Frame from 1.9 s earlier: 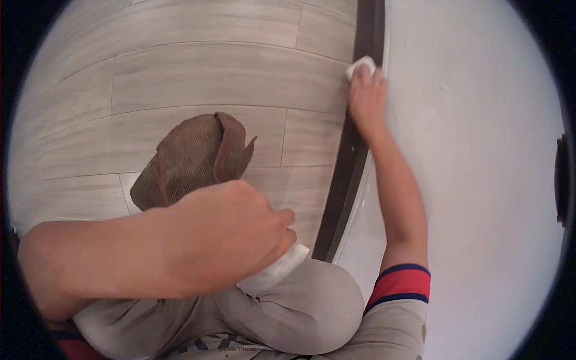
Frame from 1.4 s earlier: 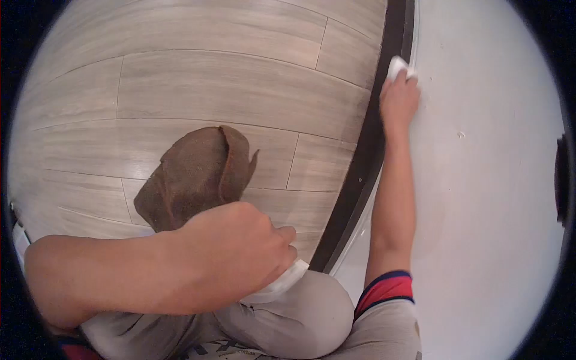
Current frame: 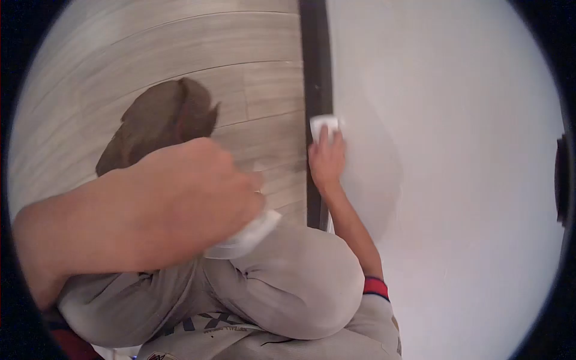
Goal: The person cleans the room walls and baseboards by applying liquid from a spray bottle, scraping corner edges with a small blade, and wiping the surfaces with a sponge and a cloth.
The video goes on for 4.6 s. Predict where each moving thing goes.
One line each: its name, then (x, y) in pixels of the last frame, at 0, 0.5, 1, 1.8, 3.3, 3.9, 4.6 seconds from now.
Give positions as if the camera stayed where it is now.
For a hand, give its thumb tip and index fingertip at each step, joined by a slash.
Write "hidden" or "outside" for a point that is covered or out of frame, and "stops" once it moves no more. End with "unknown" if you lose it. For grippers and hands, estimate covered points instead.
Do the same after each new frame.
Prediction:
white sponge: (324, 128) (332, 206) (353, 181) (361, 141) (441, 258) hidden hidden
clear spray bottle with white trigger head: (243, 238) (276, 207) (333, 266) (208, 344) hidden hidden hidden
brown cloth: (162, 120) (290, 115) (357, 227) (192, 316) hidden hidden hidden
left hand: (210, 220)/(232, 209) (256, 204)/(289, 190) (330, 254)/(357, 242) (214, 335)/(217, 334) unknown
right hand: (315, 144)/(324, 125) (320, 214)/(334, 203) (343, 183)/(361, 171) (353, 148)/(368, 141) (448, 255)/(434, 246) unknown

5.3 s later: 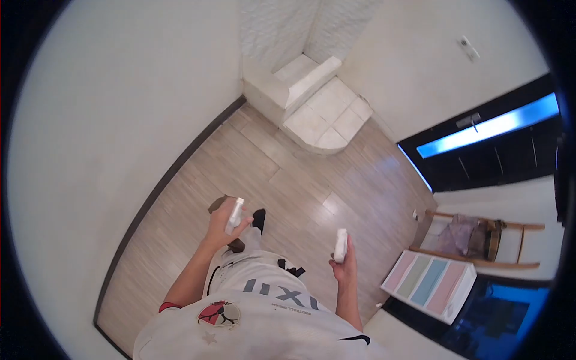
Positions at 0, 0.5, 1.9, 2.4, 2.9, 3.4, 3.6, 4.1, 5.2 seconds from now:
white sponge: (341, 245) (364, 172) outside (296, 36) (295, 40) (296, 40) (295, 39) (290, 30) (299, 1)
clear spray bottle with white trigger head: (235, 217) (276, 116) (241, 66) (249, 61) (254, 68) (255, 74) (255, 74) (253, 77) (253, 72)
brown cloth: (220, 205) (261, 108) (240, 65) (245, 61) (251, 69) (251, 74) (251, 74) (248, 77) (247, 70)
left hand: (250, 221)/(243, 210) (288, 121)/(281, 113) (246, 66)/(241, 66) (253, 61)/(244, 62) (258, 69)/(251, 69) (259, 75)/(254, 75) (258, 75)/(254, 74) (256, 77)/(252, 77) (256, 73)/(253, 71)
right hand: (346, 246)/(348, 235) (370, 169)/(361, 170) outside (297, 32)/(297, 34) (296, 38)/(294, 39) (295, 38)/(295, 37) (296, 35)/(294, 34) (289, 26)/(291, 28) (298, 4)/outside

